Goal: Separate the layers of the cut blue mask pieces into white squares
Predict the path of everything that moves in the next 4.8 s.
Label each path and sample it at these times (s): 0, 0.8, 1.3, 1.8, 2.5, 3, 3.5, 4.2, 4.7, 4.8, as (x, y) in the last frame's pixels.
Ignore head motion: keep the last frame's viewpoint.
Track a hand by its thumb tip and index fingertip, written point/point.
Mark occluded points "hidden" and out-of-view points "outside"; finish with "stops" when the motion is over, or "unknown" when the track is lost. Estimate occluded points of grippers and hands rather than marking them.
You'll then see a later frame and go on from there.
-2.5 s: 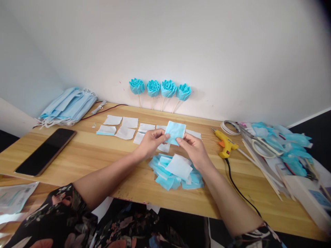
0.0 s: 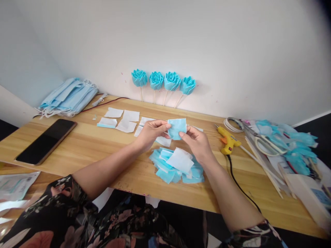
blue and white mask square: (177, 129) (179, 125) (168, 131) (172, 133) (181, 134) (176, 131) (180, 129) (181, 141) stops
left hand: (173, 125)/(171, 129) (167, 116)/(170, 121) (170, 125)/(167, 113) (174, 129)/(173, 117) (176, 136)/(180, 139) (172, 127)/(173, 128) (164, 121)/(164, 108) (160, 142)/(165, 140) (162, 136)/(162, 138) (161, 133)/(165, 135)
right hand: (179, 132)/(179, 135) (184, 129)/(184, 131) (179, 135)/(175, 129) (181, 131)/(181, 133) (188, 133)/(184, 132) (180, 133)/(180, 133) (188, 130)/(189, 134) (189, 141)/(189, 133) (196, 137)/(192, 134) (199, 139)/(195, 134)

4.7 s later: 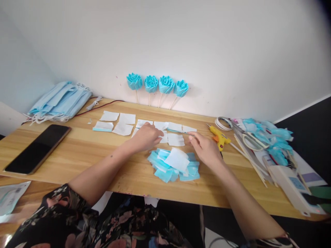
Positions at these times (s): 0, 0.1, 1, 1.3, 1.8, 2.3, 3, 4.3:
blue and white mask square: (177, 159) (177, 159) (179, 162) (196, 148) (188, 134) (178, 135) (177, 131) (184, 127)
folded white and blue mask strip: hidden hidden (174, 168) (181, 153) (173, 141) (163, 140) (161, 135) (179, 163)
left hand: (159, 137)/(159, 140) (158, 135)/(161, 136) (169, 157)/(183, 150) (166, 161)/(174, 159) (174, 136)/(177, 129) (173, 132)/(167, 134) (165, 122)/(160, 125) (181, 147)/(185, 142)
right hand: (191, 137)/(187, 134) (193, 138)/(189, 134) (182, 153)/(182, 156) (199, 137)/(198, 142) (189, 122)/(188, 126) (193, 125)/(188, 119) (188, 126)/(186, 129) (193, 124)/(189, 125)

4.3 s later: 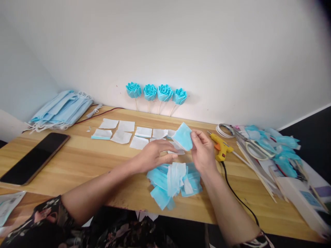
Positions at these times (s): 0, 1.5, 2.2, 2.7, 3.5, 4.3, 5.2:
blue and white mask square: (183, 136) (167, 135) (165, 134) (168, 138) (165, 142) (166, 145) (165, 141)
left hand: (179, 158)/(183, 152) (169, 138)/(163, 123) (166, 137)/(163, 126) (161, 129)/(162, 124) (163, 133)/(164, 125) (166, 134)/(166, 132) (159, 127)/(162, 134)
right hand: (192, 133)/(188, 134) (180, 137)/(177, 129) (176, 139)/(172, 137) (173, 142)/(175, 147) (175, 140)/(174, 142) (175, 140)/(174, 146) (170, 145)/(173, 152)

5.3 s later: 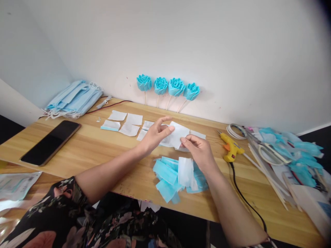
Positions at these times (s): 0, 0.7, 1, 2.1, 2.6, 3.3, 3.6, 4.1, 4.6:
blue and white mask square: (176, 135) (174, 135) (177, 136) (202, 130) (203, 148) (210, 145) (200, 151) (201, 148) (201, 147)
left hand: (174, 127)/(173, 120) (173, 129)/(172, 120) (174, 132)/(176, 128) (175, 130)/(177, 132) stops
right hand: (181, 138)/(182, 146) (185, 141)/(181, 125) (186, 139)/(185, 138) (209, 130)/(209, 132) (208, 147)/(206, 139) (213, 147)/(208, 141) (211, 146)/(205, 142) (205, 153)/(201, 149) (211, 146)/(205, 141)

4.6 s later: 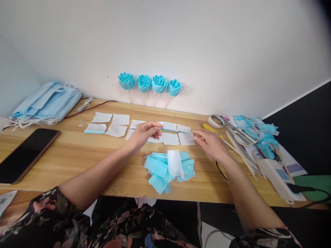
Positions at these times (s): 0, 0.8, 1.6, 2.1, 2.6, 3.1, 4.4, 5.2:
left hand: (160, 127)/(162, 128) (160, 126)/(162, 127) (161, 127)/(162, 128) (161, 127)/(163, 129) (153, 120)/(155, 119) (148, 116)/(149, 115) stops
right hand: (195, 137)/(190, 133) (194, 129)/(187, 126) (184, 131)/(182, 129) (189, 140)/(184, 136) (188, 138)/(184, 134) (173, 131)/(170, 132) (176, 122)/(175, 125) (179, 121)/(174, 120)

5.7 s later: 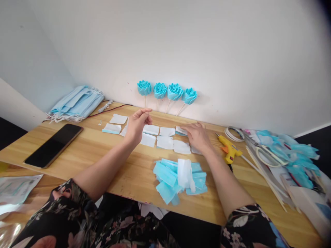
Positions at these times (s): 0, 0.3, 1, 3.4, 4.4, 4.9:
left hand: (150, 113)/(152, 111) (150, 114)/(152, 111) (155, 128)/(158, 128) (125, 136)/(126, 136) (141, 146)/(146, 140) (143, 140)/(144, 134)
right hand: (189, 131)/(180, 129) (189, 133)/(179, 132) (181, 137)/(169, 134) (214, 179)/(211, 186) (211, 180)/(207, 183) (212, 183)/(206, 183)

